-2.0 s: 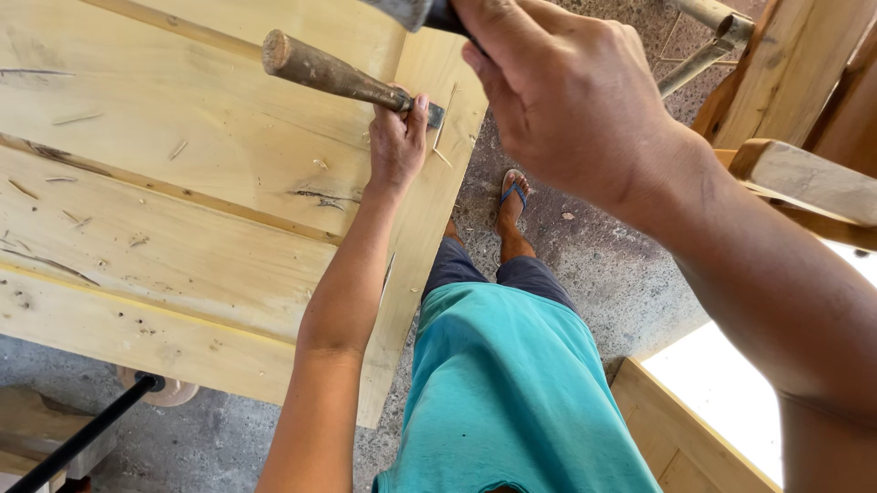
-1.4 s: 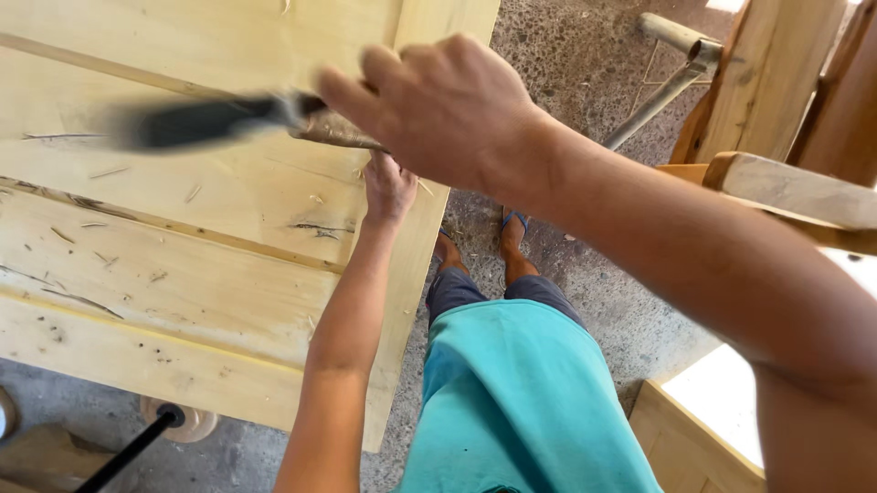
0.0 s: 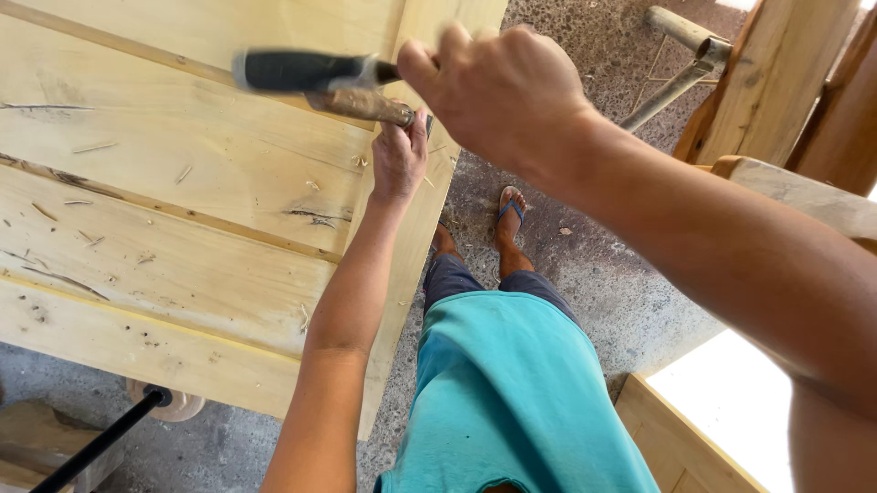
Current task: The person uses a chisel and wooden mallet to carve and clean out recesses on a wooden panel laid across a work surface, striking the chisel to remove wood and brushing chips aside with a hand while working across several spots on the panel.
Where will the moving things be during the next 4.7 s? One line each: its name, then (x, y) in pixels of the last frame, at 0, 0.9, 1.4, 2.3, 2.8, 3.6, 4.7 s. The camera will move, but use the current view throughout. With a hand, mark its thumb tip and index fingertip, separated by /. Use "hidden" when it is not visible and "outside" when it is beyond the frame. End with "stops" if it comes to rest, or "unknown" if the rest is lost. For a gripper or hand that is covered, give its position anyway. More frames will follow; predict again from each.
wooden-handled chisel: (370, 107) (357, 85) (385, 287) (448, 186) (419, 220) (538, 216) (332, 142)
black-handled chisel with metal cap: (367, 71) (426, 65) (448, 63) (476, 75) (511, 68) (660, 242) (658, 232)
left hand: (426, 99)/(403, 84) (423, 84)/(407, 76) (431, 259)/(423, 251) (425, 198)/(426, 182) (412, 237)/(393, 222) (537, 215)/(524, 207) (401, 149)/(385, 141)

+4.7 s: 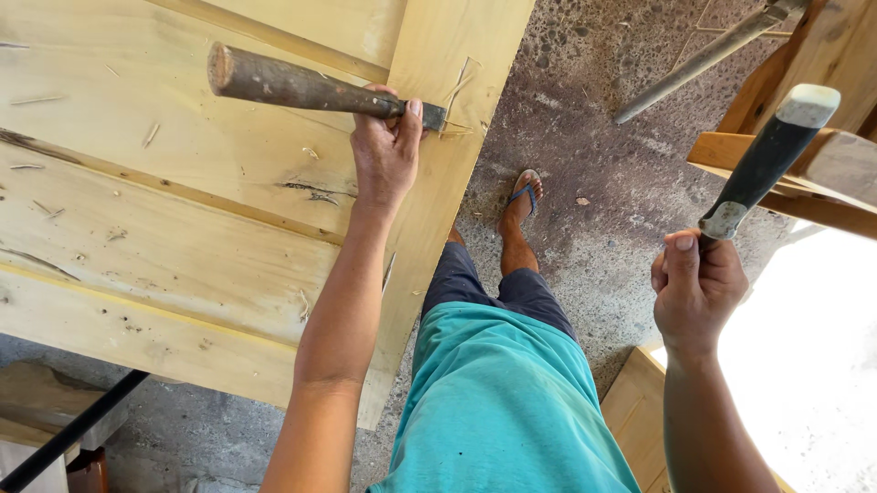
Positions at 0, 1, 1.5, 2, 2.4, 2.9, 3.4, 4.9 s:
wooden-handled chisel: (329, 93) (349, 177) (264, 289) (353, 150) (462, 155) (465, 183) (467, 157) (640, 85)
black-handled chisel with metal cap: (726, 216) (416, 91) (455, 210) (447, 77) (503, 19) outside (606, 206) outside
left hand: (414, 103)/(394, 93) (443, 159)/(435, 143) (343, 252)/(322, 248) (393, 159)/(393, 157) (437, 161)/(436, 131) (448, 205)/(445, 191) (443, 168)/(446, 150) (634, 66)/(615, 75)
right hand: (686, 238)/(673, 247) (483, 103)/(444, 48) (484, 190)/(468, 176) (467, 102)/(474, 87) (506, 41)/(516, 43) (555, 13)/(556, 28) (589, 214)/(586, 229) (803, 59)/(771, 46)

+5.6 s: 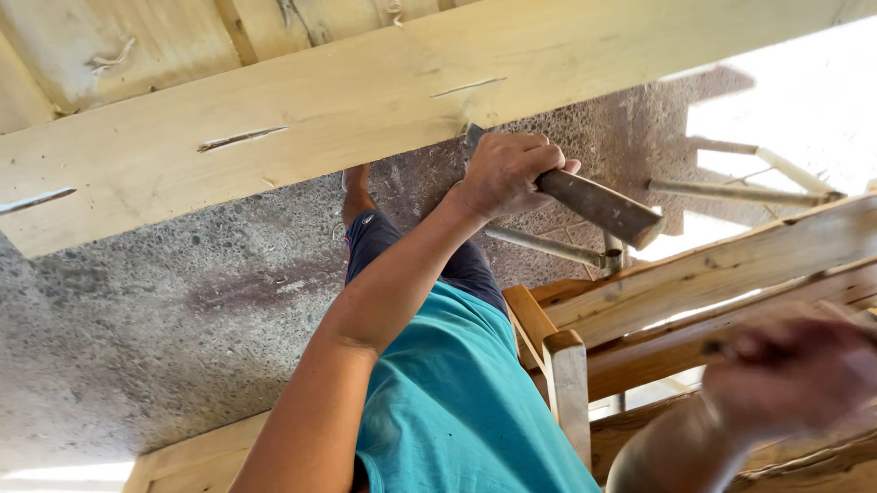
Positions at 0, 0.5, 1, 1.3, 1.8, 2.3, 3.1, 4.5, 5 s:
wooden-handled chisel: (565, 186) (567, 187) (436, 163) (279, 30) (353, 110) (347, 106) (361, 103) (559, 203) (561, 182)
black-handled chisel with metal cap: (856, 329) (819, 400) (713, 299) (670, 272) (704, 189) (604, 118) (345, 13) (699, 217) (712, 192)
left hand: (580, 169)/(551, 175) (576, 173)/(551, 177) (457, 165)/(460, 152) (362, 56)/(340, 36) (429, 113)/(417, 109) (425, 100)/(410, 99) (429, 98)/(415, 88) (576, 192)/(554, 188) (576, 163)/(547, 169)
right hand: (854, 351)/(790, 322) (758, 345)/(722, 338) (675, 307)/(653, 313) (642, 292)/(622, 296) (671, 213)/(649, 221) (617, 148)/(608, 148) (435, 94)/(400, 53) (650, 253)/(659, 240) (689, 239)/(687, 235)

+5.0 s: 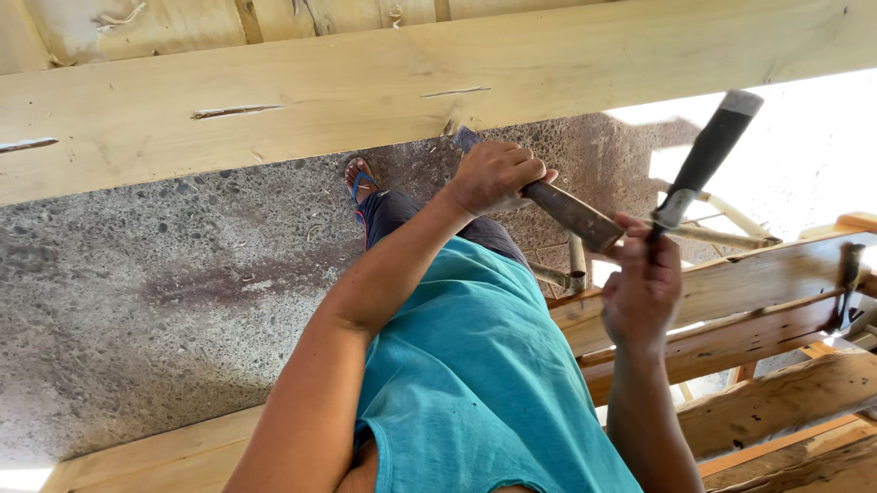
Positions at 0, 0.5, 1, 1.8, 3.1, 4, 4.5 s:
wooden-handled chisel: (540, 192) (543, 186) (526, 189) (383, 203) (522, 203) (544, 180) (534, 180)
black-handled chisel with metal cap: (671, 210) (841, 347) (637, 253) (637, 231) (673, 272) (629, 260) (607, 254)
left hand: (555, 175)/(528, 178) (557, 172)/(535, 174) (537, 172)/(521, 174) (397, 190)/(396, 174) (537, 186)/(515, 190) (556, 169)/(532, 174) (545, 167)/(524, 171)
right hand: (650, 251)/(648, 247) (737, 316)/(720, 303) (621, 271)/(612, 275) (603, 254)/(599, 251) (630, 288)/(626, 284) (671, 312)/(643, 305) (619, 287)/(606, 285)

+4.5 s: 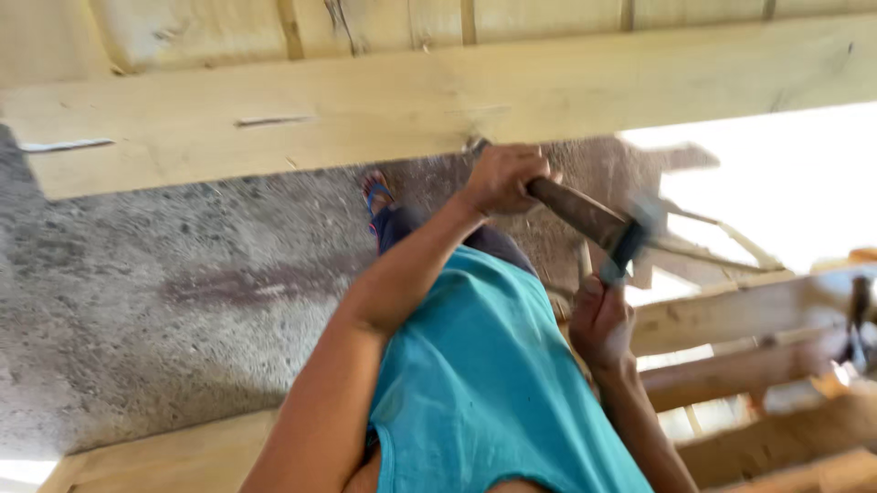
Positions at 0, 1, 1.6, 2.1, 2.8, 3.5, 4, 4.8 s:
wooden-handled chisel: (547, 192) (324, 55) (395, 72) (417, 86) (495, 213) (474, 155) (546, 151) outside
black-handled chisel with metal cap: (617, 267) (717, 191) (727, 217) (624, 110) outside (680, 188) (692, 183) (606, 52)
left hand: (558, 180)/(538, 183) (391, 65)/(373, 50) (454, 99)/(438, 82) (470, 108)/(453, 85) (496, 203)/(505, 193) (462, 153)/(464, 137) (530, 164)/(521, 149) outside
right hand: (628, 300)/(615, 297) (696, 220)/(673, 233) (703, 241)/(681, 252) (627, 148)/(628, 136) (554, 5)/outside (658, 220)/(652, 218) (668, 215)/(662, 215) (581, 85)/(580, 83)

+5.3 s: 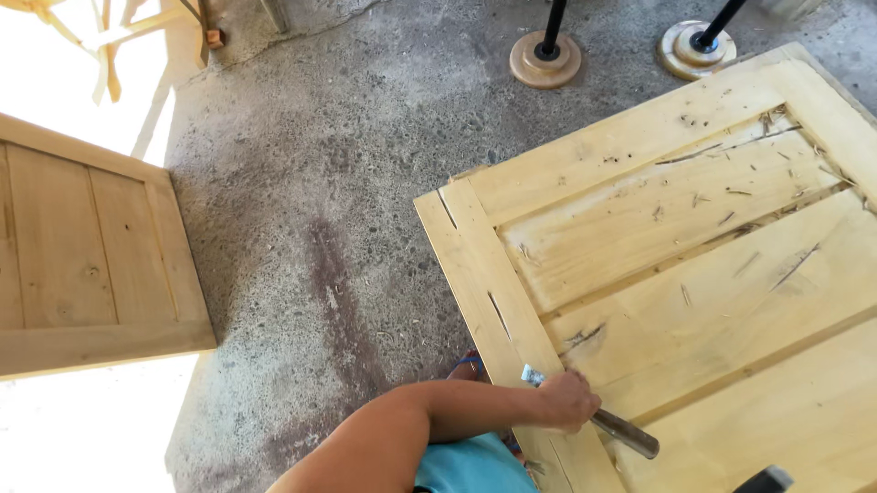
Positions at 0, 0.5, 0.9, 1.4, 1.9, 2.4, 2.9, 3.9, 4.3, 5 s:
wooden-handled chisel: (593, 414) (621, 447) (606, 465) (591, 466) (602, 454) (611, 453) (613, 450) (617, 452) (634, 442) (636, 436)
left hand: (578, 417)/(583, 405) (620, 466)/(614, 448) (598, 473)/(613, 463) (609, 479)/(600, 464) (623, 453)/(603, 444) (632, 449)/(608, 441) (632, 447)/(607, 438) (638, 450)/(609, 440) (653, 440)/(625, 432) (653, 433)/(630, 425)

